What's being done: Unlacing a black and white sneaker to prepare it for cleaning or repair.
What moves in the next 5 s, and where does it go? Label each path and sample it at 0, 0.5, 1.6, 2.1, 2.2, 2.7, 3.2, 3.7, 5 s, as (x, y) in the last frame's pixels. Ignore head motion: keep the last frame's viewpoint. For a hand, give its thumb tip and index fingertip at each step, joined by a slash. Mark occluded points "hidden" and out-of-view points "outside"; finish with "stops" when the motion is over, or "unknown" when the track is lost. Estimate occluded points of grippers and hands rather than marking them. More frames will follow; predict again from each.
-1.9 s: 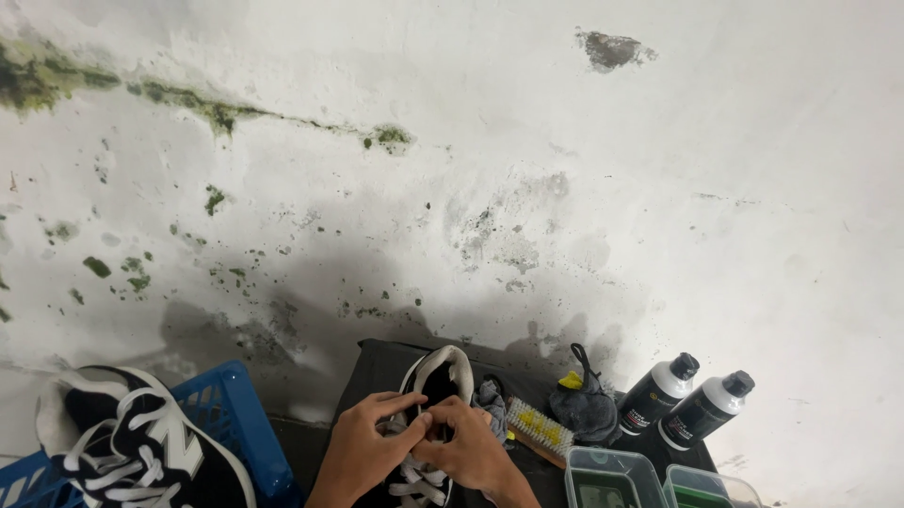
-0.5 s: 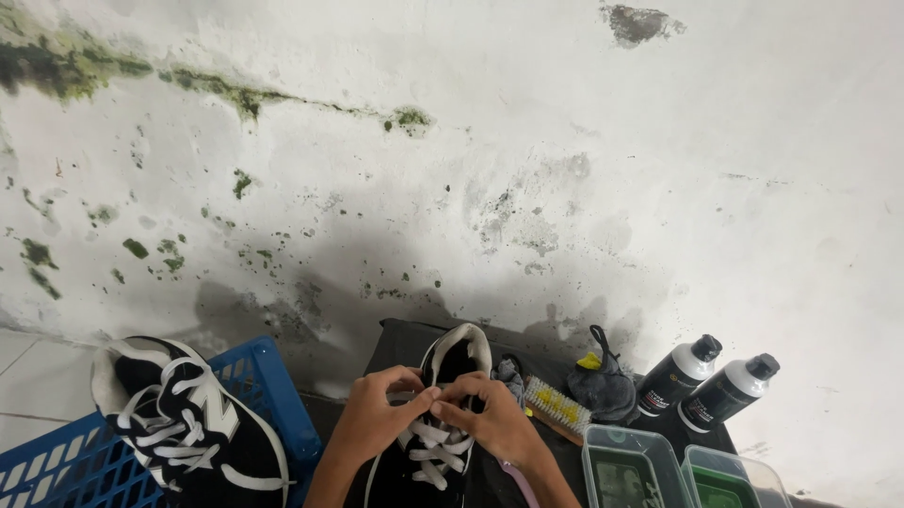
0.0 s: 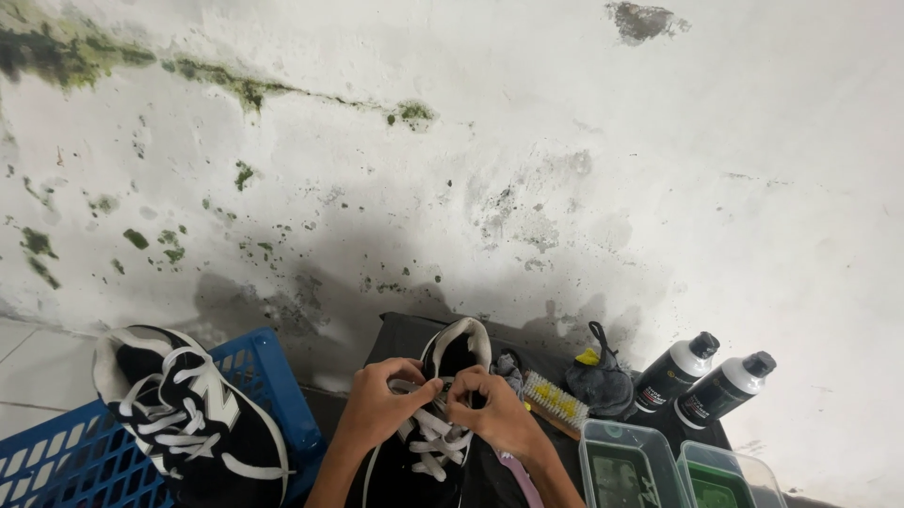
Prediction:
right hand: (449, 409)/(461, 414) (437, 397)/(432, 400) (441, 404)/(443, 409) (433, 396)/(435, 406) (434, 398)/(436, 406) (432, 395)/(431, 399) (434, 396)/(437, 403) (435, 400)/(441, 409) (433, 397)/(432, 401)

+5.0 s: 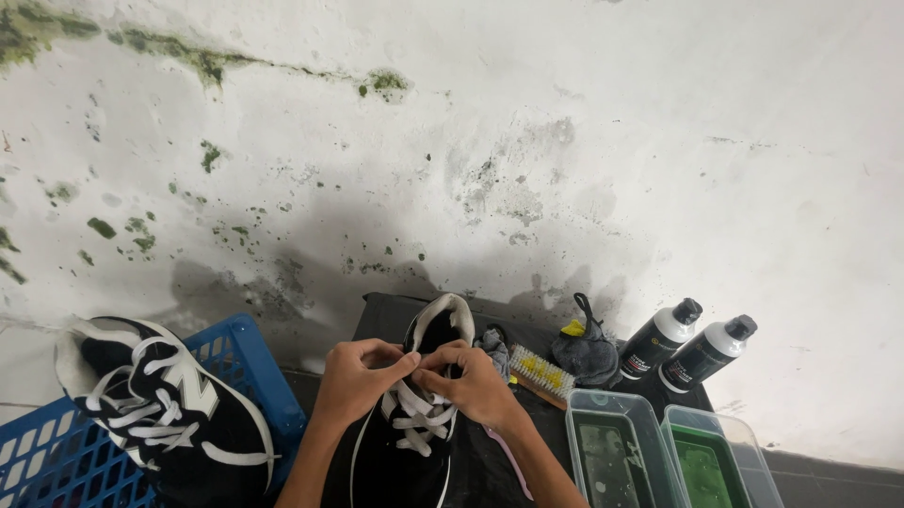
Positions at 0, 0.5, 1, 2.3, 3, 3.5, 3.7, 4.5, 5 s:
left hand: (417, 356)/(412, 364) (419, 358)/(411, 367) (415, 359)/(398, 386) (417, 359)/(407, 374) (420, 362)/(396, 389) (419, 361)/(395, 388) (419, 359)/(403, 381) (343, 354)/(346, 351) (353, 327)/(349, 347)
right hand: (415, 374)/(414, 379) (425, 382)/(437, 391) (415, 378)/(417, 386) (435, 373)/(444, 384) (418, 377)/(419, 382) (428, 359)/(437, 377) (444, 371)/(447, 365) (441, 337)/(422, 365) (408, 368)/(414, 377)

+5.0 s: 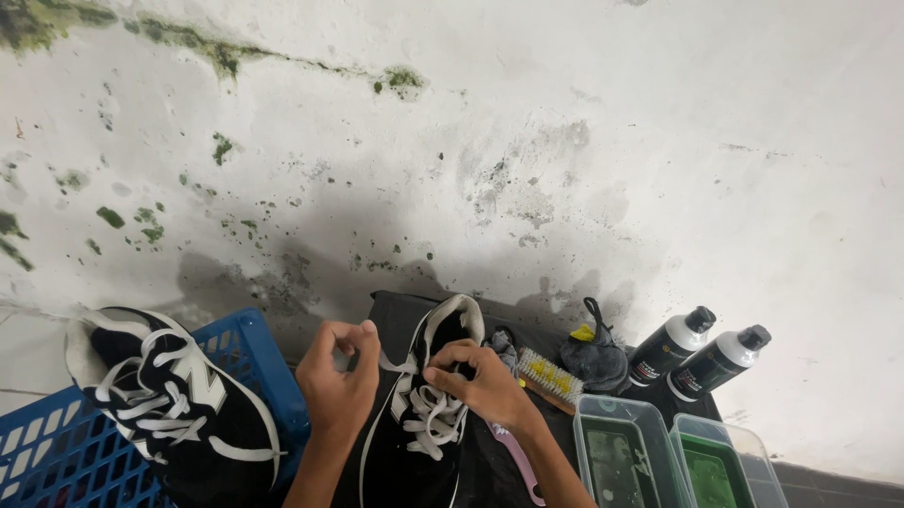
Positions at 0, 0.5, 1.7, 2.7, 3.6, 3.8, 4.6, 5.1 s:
left hand: (367, 329)/(363, 349) (408, 345)/(411, 354) (423, 367)/(420, 361) (429, 371)/(424, 376) (429, 369)/(419, 371) (425, 366)/(418, 360) (427, 363)/(408, 366) (432, 365)/(417, 375)
right hand: (421, 372)/(426, 381) (424, 374)/(428, 383) (422, 375)/(421, 387) (432, 382)/(437, 394) (431, 383)/(437, 393) (435, 382)/(444, 394) (437, 386)/(444, 391) (429, 379)/(436, 391)

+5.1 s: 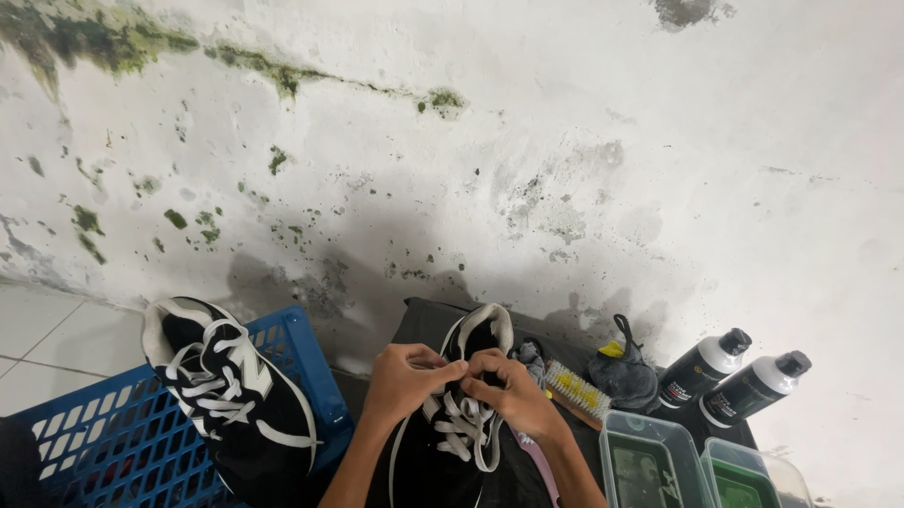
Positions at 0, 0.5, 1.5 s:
right hand: (462, 380)/(468, 391) (448, 376)/(454, 383) (485, 360)/(493, 383)

